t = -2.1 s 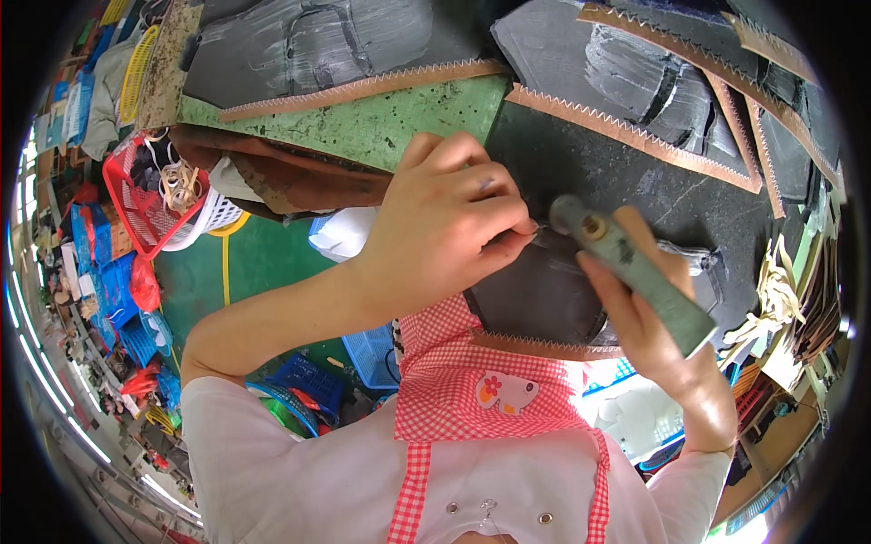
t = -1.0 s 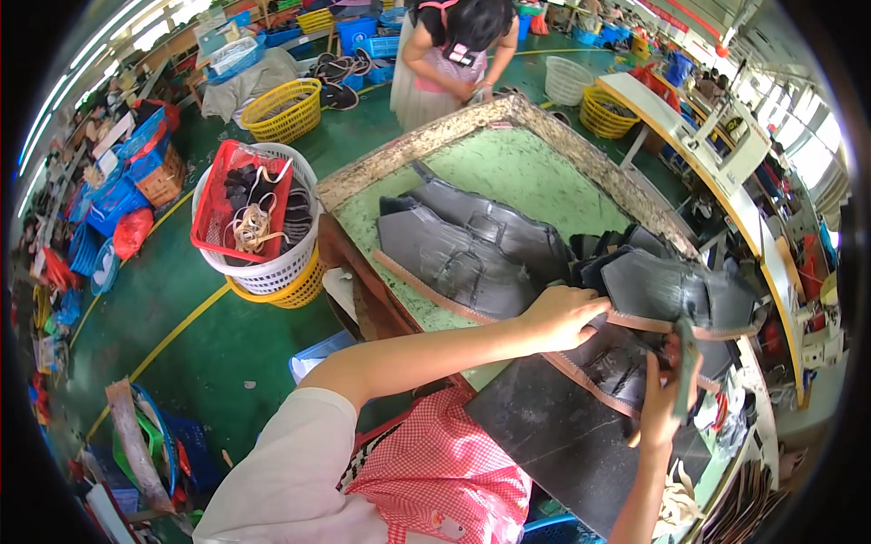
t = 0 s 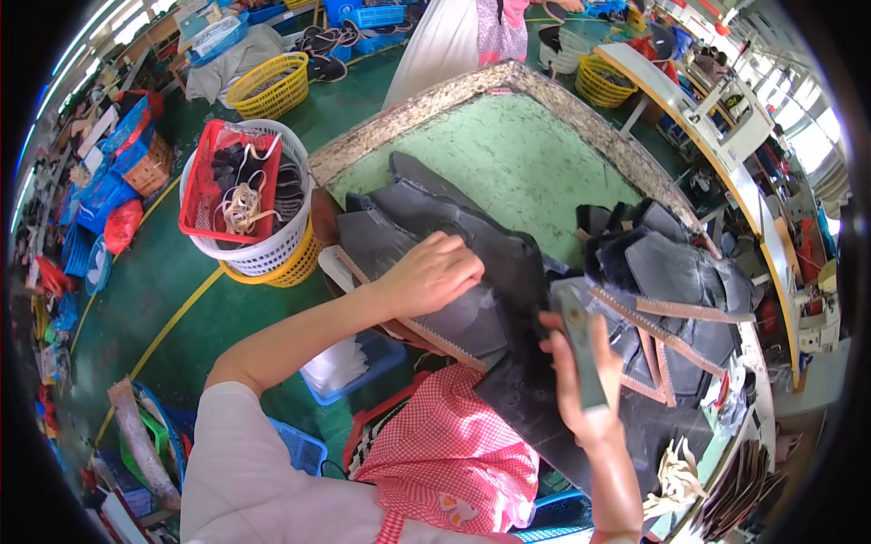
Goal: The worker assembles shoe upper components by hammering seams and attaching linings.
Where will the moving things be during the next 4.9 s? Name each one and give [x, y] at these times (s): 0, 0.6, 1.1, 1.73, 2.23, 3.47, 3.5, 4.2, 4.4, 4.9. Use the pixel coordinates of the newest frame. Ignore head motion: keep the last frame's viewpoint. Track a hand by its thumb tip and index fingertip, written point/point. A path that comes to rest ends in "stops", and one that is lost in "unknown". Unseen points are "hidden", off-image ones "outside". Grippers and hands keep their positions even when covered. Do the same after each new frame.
metal hammer with wooden handle: [580, 340] [712, 325] [697, 291] [654, 366] [648, 353] [526, 250] [530, 250] [660, 371] [768, 324] [638, 470]
dark shoe upper with brown trim: [674, 276] [683, 264] [702, 202] [680, 205] [680, 205] [680, 205] [680, 205] [680, 205] [680, 205] hidden
dark shoe upper with brown trim: [438, 306] [615, 300] [629, 287] [594, 298] [611, 270] [608, 304] [611, 306] [601, 317] [707, 271] [698, 364]
dark shoe upper with brown trim: [374, 242] [374, 242] [374, 242] [374, 242] [374, 242] [446, 346] [436, 369] [500, 381] [504, 411] [551, 431]
left hand: [477, 282]/[472, 277] [607, 371]/[654, 358] [605, 297]/[656, 281] [537, 281]/[573, 245] [568, 313]/[595, 292] [444, 328]/[451, 308] [443, 337]/[451, 318] [547, 381]/[560, 366] [551, 412]/[544, 401] [590, 427]/[589, 421]
right hand: [560, 336]/[568, 327] [691, 309]/[680, 290] [690, 285]/[697, 281] [632, 352]/[631, 355] [623, 340]/[617, 336] [523, 257]/[536, 252] [527, 257]/[540, 253] [640, 365]/[661, 354] [729, 313]/[736, 324] [622, 465]/[626, 461]

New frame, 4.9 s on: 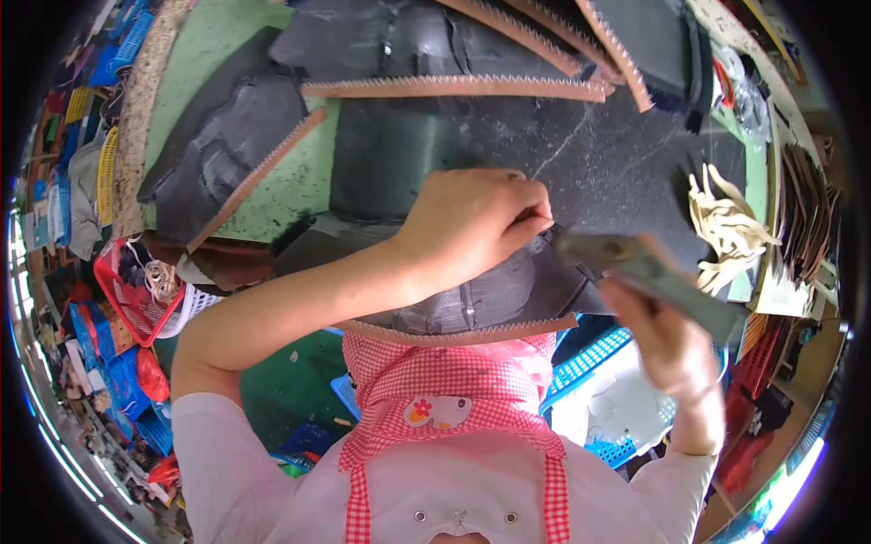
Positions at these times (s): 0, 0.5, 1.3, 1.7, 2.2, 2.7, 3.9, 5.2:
metal hammer with wooden handle: [651, 276] [657, 270] [620, 252] [620, 238] [592, 238] [565, 270] [533, 239] [603, 283]
dark shoe upper with brown trim: [442, 288] [459, 271] [448, 277] [445, 280] [432, 279] [415, 285] [390, 294] [479, 287]
left hand: [540, 224]/[533, 216] [517, 229]/[524, 221] [497, 241]/[513, 224] [481, 252]/[495, 235] [464, 252]/[476, 241] [442, 246]/[450, 236] [406, 263]/[415, 254] [491, 242]/[501, 227]
right hand: [616, 279]/[621, 265] [617, 274]/[621, 258] [580, 270]/[582, 237] [584, 246]/[579, 213] [554, 264]/[554, 235] [523, 287]/[519, 259] [490, 267]/[487, 231] [565, 293]/[564, 268]

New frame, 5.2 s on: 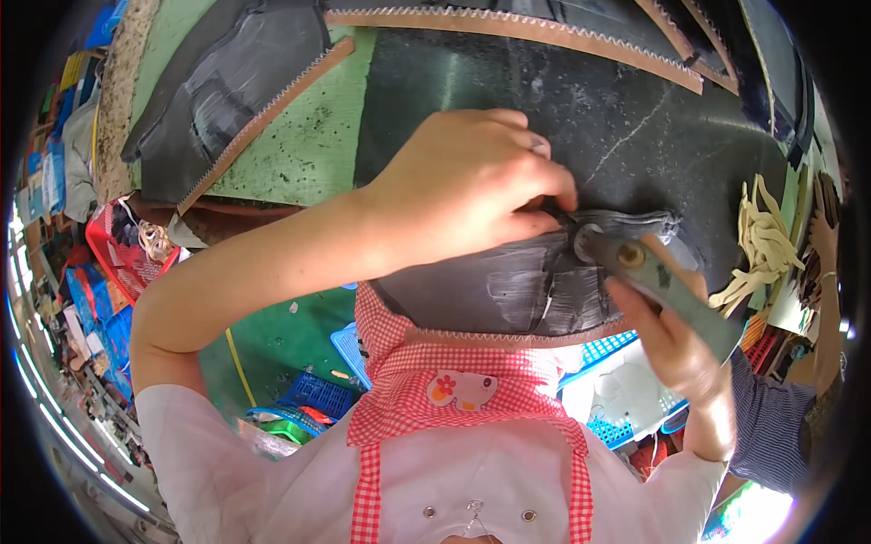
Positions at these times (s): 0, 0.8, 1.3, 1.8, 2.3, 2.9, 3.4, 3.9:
metal hammer with wooden handle: [660, 283] [616, 289] [654, 256] [616, 260] [583, 298] [579, 243] [540, 276] [538, 257]
dark shoe upper with brown trim: [544, 279] [542, 277] [547, 278] [541, 283] [534, 285] [511, 287] [500, 286] [510, 285]
left hand: [543, 217]/[558, 202] [514, 210]/[527, 207] [494, 229]/[515, 219] [486, 240]/[504, 231] [458, 234]/[469, 220] [424, 233]/[436, 220] [409, 226]/[413, 208] [417, 241]/[412, 236]
right hand: [620, 287]/[621, 259] [598, 264]/[602, 237] [593, 258]/[598, 221] [587, 255]/[590, 217] [562, 277]/[557, 233] [524, 281]/[513, 226] [499, 273]/[497, 237] [491, 268]/[498, 241]

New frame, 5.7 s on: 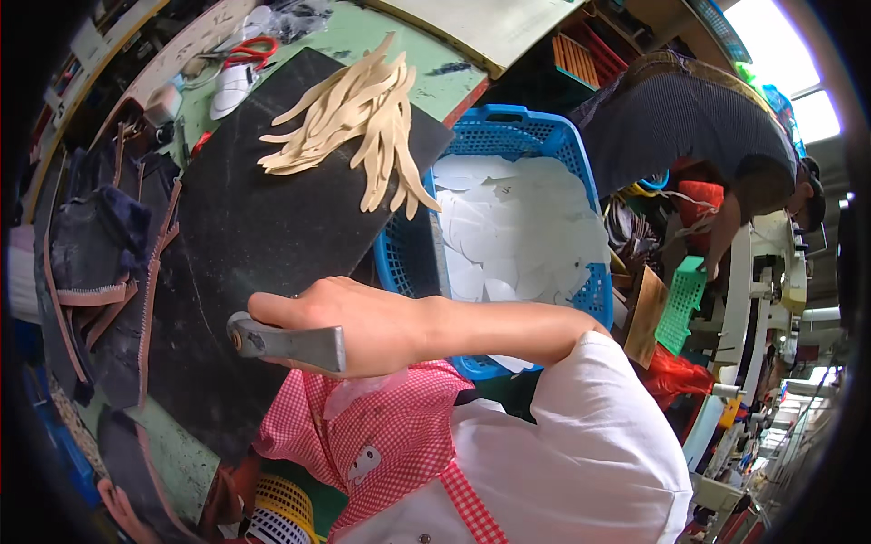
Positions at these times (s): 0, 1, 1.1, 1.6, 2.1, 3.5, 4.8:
metal hammer with wooden handle: [286, 343] [322, 342] [319, 337] [263, 295] [255, 324] [250, 341] [242, 307]
dark shoe upper with brown trim: [136, 469] [260, 422] [264, 423] [272, 432] [286, 435] [300, 424] [301, 403]
left hand: [119, 489]/[118, 489] [234, 359]/[231, 337] [241, 354]/[237, 340] [250, 372]/[242, 363] [255, 376]/[244, 373] [264, 390]/[253, 387] [257, 379]/[245, 374]
right hand: [272, 369]/[274, 335] [313, 361]/[307, 349] [312, 357]/[305, 346] [267, 335]/[252, 323] [260, 346]/[244, 338] [257, 363]/[241, 351] [254, 338]/[241, 327]

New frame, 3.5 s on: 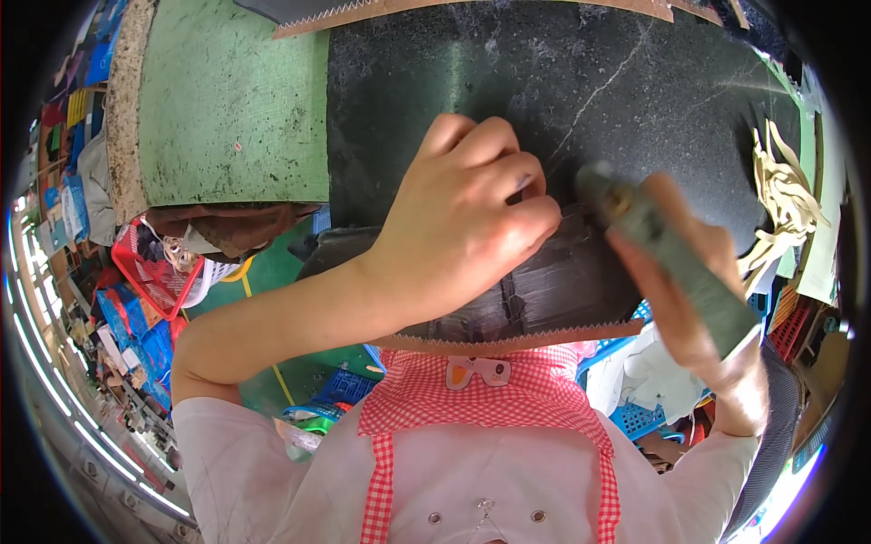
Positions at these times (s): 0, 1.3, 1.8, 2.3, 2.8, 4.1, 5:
metal hammer with wooden handle: [664, 252] [720, 255] [674, 251] [641, 277] [652, 264] [697, 244] [677, 224]
dark shoe upper with brown trim: [497, 288] [529, 283] [544, 281] [549, 280] [548, 288] [588, 255] [589, 263]
left hand: [526, 227]/[534, 218] [538, 212]/[547, 198] [534, 218]/[555, 210] [522, 227]/[542, 212] [522, 242]/[538, 230] [564, 189]/[586, 167] [529, 207]/[547, 191]
right hand: [620, 253]/[625, 219] [658, 246]/[662, 218] [636, 255]/[640, 212] [614, 255]/[605, 227] [621, 260]/[623, 220] [664, 256]/[670, 227] [632, 231]/[637, 204]

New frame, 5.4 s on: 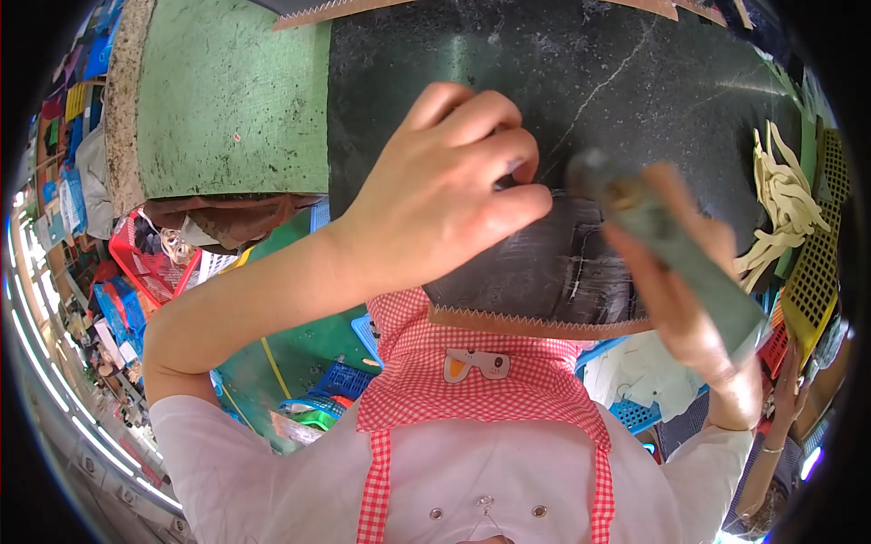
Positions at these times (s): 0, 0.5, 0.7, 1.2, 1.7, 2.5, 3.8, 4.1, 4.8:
metal hammer with wooden handle: [667, 248] [614, 260] [618, 225] [572, 223] [563, 229] [755, 202] hidden hidden hidden
dark shoe upper with brown trim: [578, 261] [565, 269] [561, 265] [548, 266] [535, 266] [601, 274] hidden hidden hidden
bunch of beige strips: [784, 197] [784, 197] [784, 197] [784, 197] [784, 197] [784, 197] [784, 197] [784, 197] [766, 76]
left hand: [508, 211]/[525, 202] [488, 202]/[502, 188] [473, 202]/[490, 191] [451, 199]/[459, 181] [448, 200]/[448, 189] [525, 250]/[573, 201] outside [760, 335]/[788, 320] unknown
right hand: [610, 243]/[608, 190] [581, 244]/[586, 208] [576, 235]/[577, 192] [552, 236]/[558, 199] [540, 227]/[542, 182] [656, 161]/[670, 137] [661, 349]/[665, 346] [668, 299]/[694, 289] [668, 304]/[690, 291]

